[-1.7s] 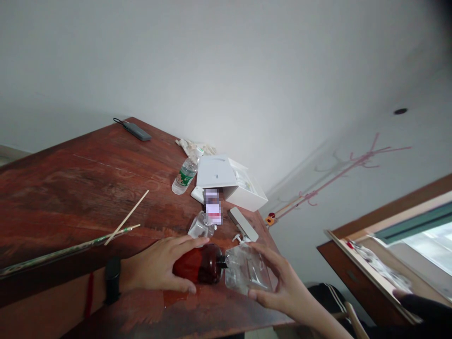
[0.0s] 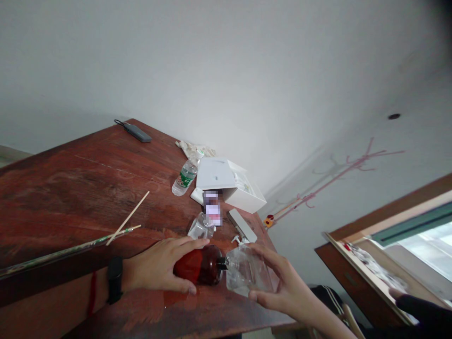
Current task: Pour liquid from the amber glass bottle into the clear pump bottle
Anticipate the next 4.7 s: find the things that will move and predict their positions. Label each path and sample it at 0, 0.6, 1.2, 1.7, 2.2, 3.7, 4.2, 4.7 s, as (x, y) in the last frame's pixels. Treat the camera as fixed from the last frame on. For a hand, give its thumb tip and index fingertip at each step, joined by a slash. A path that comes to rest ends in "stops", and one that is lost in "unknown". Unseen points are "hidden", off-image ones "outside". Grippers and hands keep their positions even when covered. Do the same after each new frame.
amber glass bottle: (199, 266) (199, 265) (200, 265) (200, 266) (200, 266) (186, 252) (179, 245) (172, 239)
clear square pump bottle: (249, 270) (249, 271) (249, 270) (249, 271) (250, 271) (246, 221) (246, 224) (241, 221)
left hand: (192, 300)/(208, 241) (192, 300)/(208, 241) (195, 300)/(208, 241) (192, 299)/(208, 241) (192, 299)/(207, 241) (176, 279)/(195, 236) unknown
right hand: (248, 295)/(244, 247) (251, 294)/(248, 248) (252, 294)/(247, 248) (251, 294)/(246, 247) (253, 295)/(249, 248) (254, 228)/(245, 212) (252, 231)/(242, 217) (245, 226)/(240, 216)

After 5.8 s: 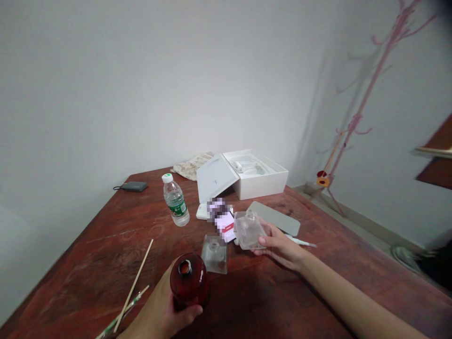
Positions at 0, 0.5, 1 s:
left hand: (200, 308)/(193, 262) (204, 310)/(199, 261) (205, 303)/(202, 268)

